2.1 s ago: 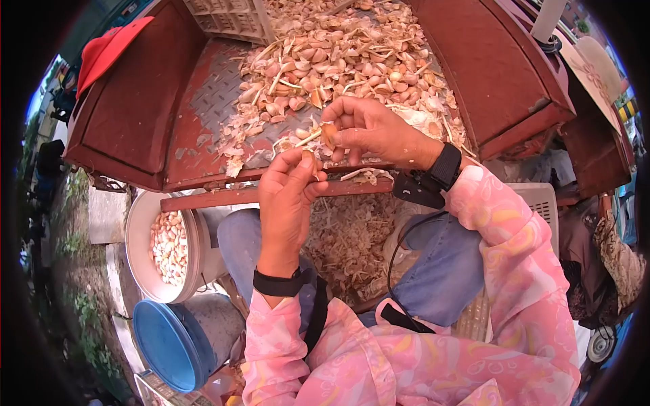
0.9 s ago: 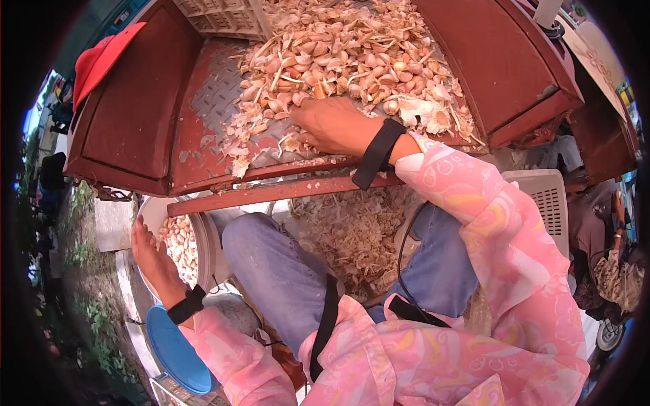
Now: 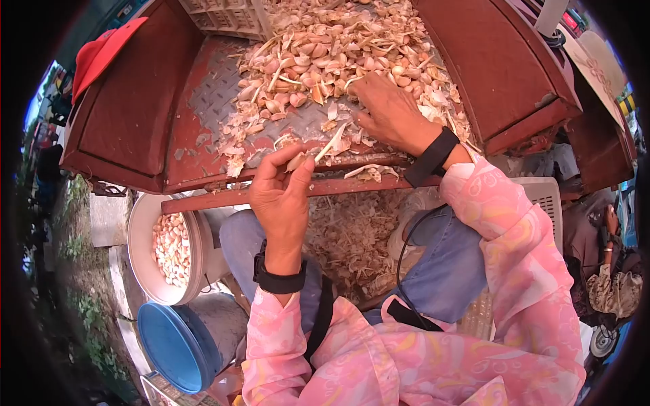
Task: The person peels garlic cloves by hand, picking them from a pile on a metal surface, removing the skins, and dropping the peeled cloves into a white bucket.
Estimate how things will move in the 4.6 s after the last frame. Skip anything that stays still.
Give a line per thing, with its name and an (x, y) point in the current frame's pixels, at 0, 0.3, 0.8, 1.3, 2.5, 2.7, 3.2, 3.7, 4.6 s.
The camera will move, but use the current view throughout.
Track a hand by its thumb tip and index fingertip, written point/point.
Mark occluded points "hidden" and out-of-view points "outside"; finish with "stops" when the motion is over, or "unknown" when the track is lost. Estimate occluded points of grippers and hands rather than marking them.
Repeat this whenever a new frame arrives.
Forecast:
round garlic clove: hidden hidden hidden (311, 151) (232, 186) (251, 186) (297, 191) (314, 178) (227, 188)
left hand: (311, 161)/(298, 143) (300, 170)/(283, 151) (166, 333)/(164, 334) (307, 146)/(304, 134) (217, 179)/(230, 161) (227, 175)/(246, 154) (283, 177)/(290, 157) (306, 172)/(307, 152) (232, 194)/(222, 174)
right hand: (359, 111)/(357, 95) (344, 100)/(347, 92) (341, 110)/(337, 102) (322, 152)/(303, 139) (344, 96)/(340, 88) (311, 113)/(309, 102) (310, 185)/(306, 164) (341, 166)/(344, 163) (347, 151)/(350, 149)

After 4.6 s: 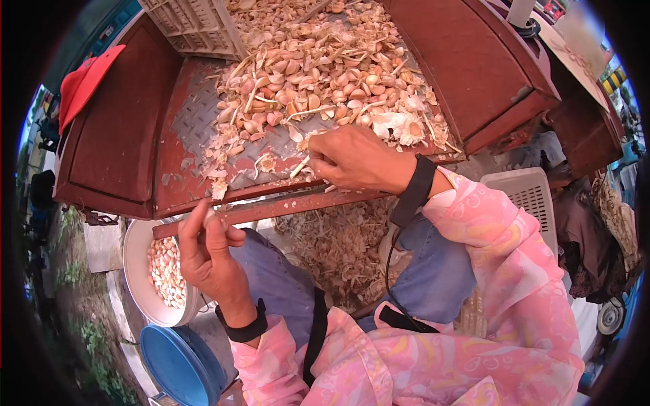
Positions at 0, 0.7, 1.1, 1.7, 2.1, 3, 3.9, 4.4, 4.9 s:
small garlic clove: hidden (299, 141) (308, 138) (307, 149) (303, 150) hidden (315, 161) hidden hidden
left hand: (215, 220)/(205, 201) (301, 144)/(299, 132) (305, 150)/(302, 135) (309, 159)/(306, 142) (304, 153)/(303, 142) (313, 161)/(313, 148) (321, 171)/(319, 162) outside/(438, 399) outside
right hand: (323, 167)/(327, 164) (306, 145)/(298, 131) (311, 143)/(316, 131) (311, 160)/(321, 151) (308, 139)/(313, 144) (305, 152)/(320, 165) (316, 152)/(328, 161) (328, 124)/(336, 145) (332, 103)/(321, 129)

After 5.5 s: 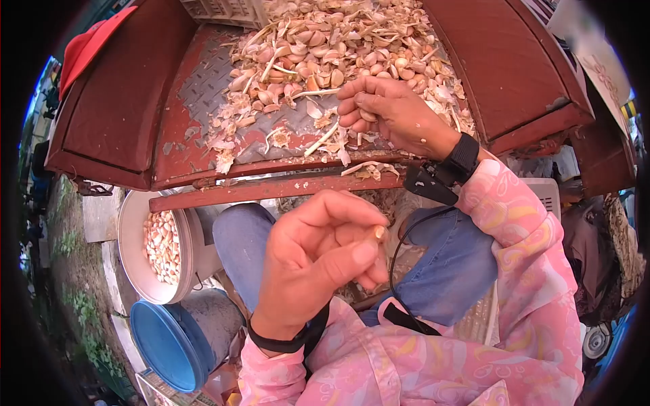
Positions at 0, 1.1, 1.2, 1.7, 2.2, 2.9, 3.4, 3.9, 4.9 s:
small garlic clove: (380, 232) (338, 155) (342, 155) hidden hidden hidden hidden hidden hidden
left hand: (362, 246)/(377, 218) (330, 155)/(340, 146) (328, 153)/(340, 142) (319, 168)/(334, 155) (131, 230)/(133, 221) (315, 132)/(315, 125) outside outside outside
right hand: (356, 96)/(340, 97) (344, 157)/(357, 142) (343, 137)/(358, 137) (334, 169)/(337, 156) (352, 92)/(352, 89) (337, 127)/(334, 122) (360, 114)/(358, 106) (362, 120)/(354, 108) (373, 122)/(374, 111)

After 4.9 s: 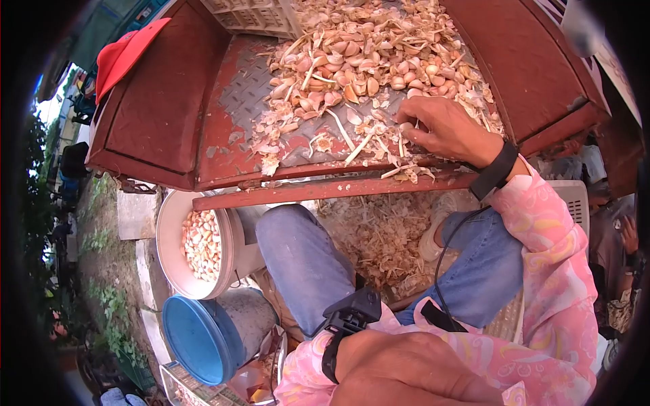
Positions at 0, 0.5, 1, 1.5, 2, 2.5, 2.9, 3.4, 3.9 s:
garlic clove: hidden hidden hidden (360, 113) (356, 139) hidden hidden hidden hidden
left hand: outside (354, 188)/(369, 179) (176, 236)/(169, 228) (351, 132)/(345, 122) (339, 133)/(347, 130) outside outside outside (277, 145)/(271, 123)
right hand: (409, 128)/(409, 118) (384, 183)/(380, 163) (402, 111)/(394, 102) (363, 115)/(360, 109) (368, 128)/(366, 124) (381, 122)/(376, 125) (380, 135)/(369, 132) (380, 136)/(373, 131) (519, 391)/(485, 389)

